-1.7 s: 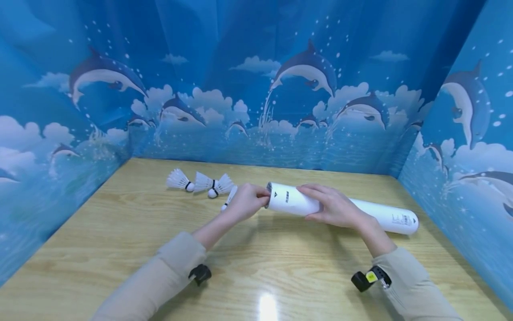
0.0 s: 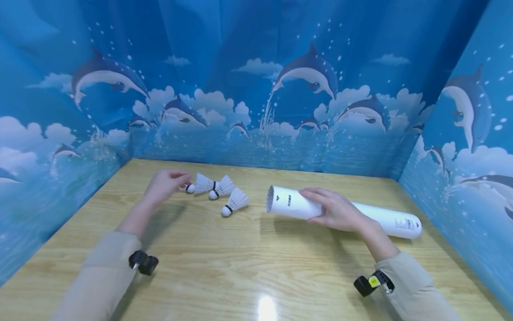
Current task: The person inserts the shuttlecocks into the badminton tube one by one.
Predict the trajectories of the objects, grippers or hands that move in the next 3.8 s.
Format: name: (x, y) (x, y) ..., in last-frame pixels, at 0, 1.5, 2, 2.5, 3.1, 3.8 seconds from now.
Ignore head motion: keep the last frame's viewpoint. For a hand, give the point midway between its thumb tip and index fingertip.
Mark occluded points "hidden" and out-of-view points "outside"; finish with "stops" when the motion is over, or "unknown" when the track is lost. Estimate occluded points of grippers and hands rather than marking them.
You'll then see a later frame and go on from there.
white shuttlecock: (186, 186) (182, 186) (179, 179) (187, 174) (230, 183) (255, 191)
left hand: (190, 175) (170, 184) (168, 180) (174, 174) (218, 185) (246, 194)

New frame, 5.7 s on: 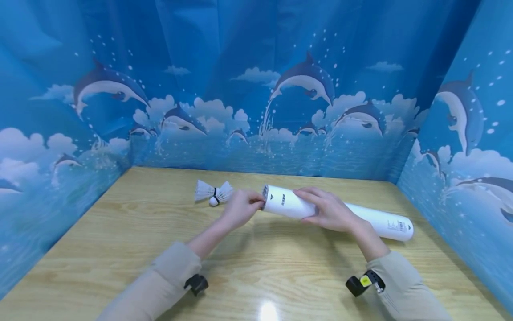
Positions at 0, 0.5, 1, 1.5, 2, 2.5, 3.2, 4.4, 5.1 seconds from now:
white shuttlecock: (205, 191) (205, 191) (205, 191) (205, 191) (205, 191) (205, 191) (206, 193) (190, 189) (220, 189)
left hand: (265, 203) (267, 207) (254, 200) (219, 185) (196, 183) (196, 191) (198, 195) (180, 187) (209, 187)

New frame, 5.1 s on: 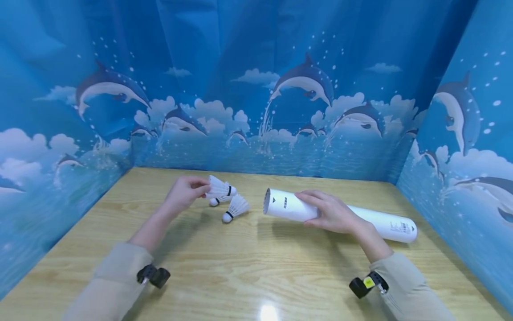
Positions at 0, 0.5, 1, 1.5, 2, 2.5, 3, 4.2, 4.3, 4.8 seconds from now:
white shuttlecock: (220, 188) (243, 196) (254, 200) (261, 202) (262, 200) (266, 198) hidden hidden hidden hidden
left hand: (209, 187) (232, 195) (246, 201) (255, 202) (259, 200) (267, 204) (269, 206) (236, 191) (236, 192) (238, 197)

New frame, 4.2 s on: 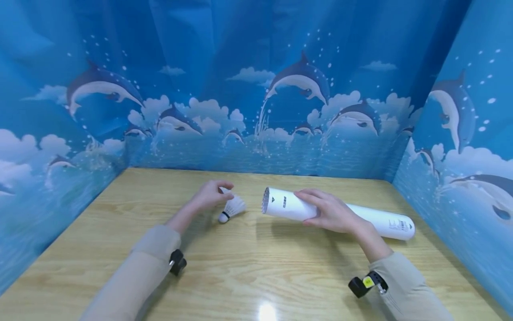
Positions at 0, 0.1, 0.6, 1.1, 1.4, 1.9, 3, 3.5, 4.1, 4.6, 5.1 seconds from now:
white shuttlecock: (232, 208) (233, 208) (231, 210) (230, 214) (229, 214) (225, 210) (252, 197) (259, 197) (261, 198) (262, 198) (265, 195)
left hand: (232, 191) (232, 192) (235, 197) (232, 202) (228, 202) (220, 203) (243, 193) (252, 197) (256, 201) (258, 201) (264, 204)

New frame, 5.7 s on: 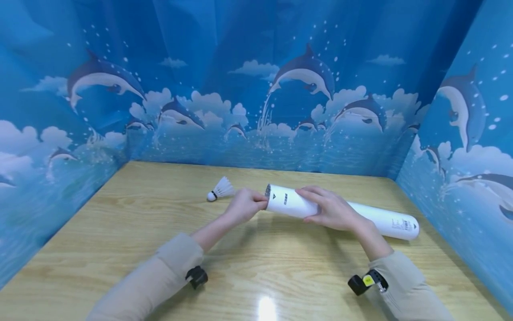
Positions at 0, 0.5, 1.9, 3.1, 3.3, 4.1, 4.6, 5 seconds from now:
white shuttlecock: (220, 189) (220, 189) (222, 189) (218, 199) (216, 201) (230, 195) (249, 187) (264, 190)
left hand: (269, 203) (261, 206) (223, 175) (218, 188) (215, 190) (222, 189) (240, 184) (256, 191)

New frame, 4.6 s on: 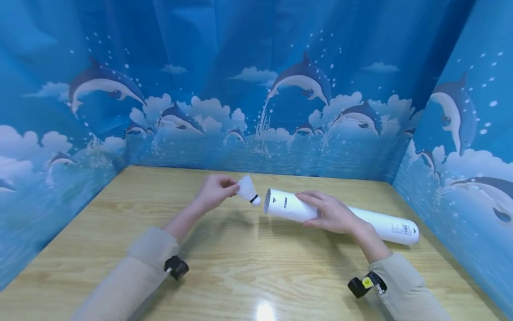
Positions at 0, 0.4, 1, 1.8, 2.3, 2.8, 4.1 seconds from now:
white shuttlecock: (248, 190) (263, 192) (267, 195) (269, 191) hidden hidden hidden
left hand: (239, 187) (255, 195) (264, 200) (269, 201) (269, 204) (270, 206) unknown

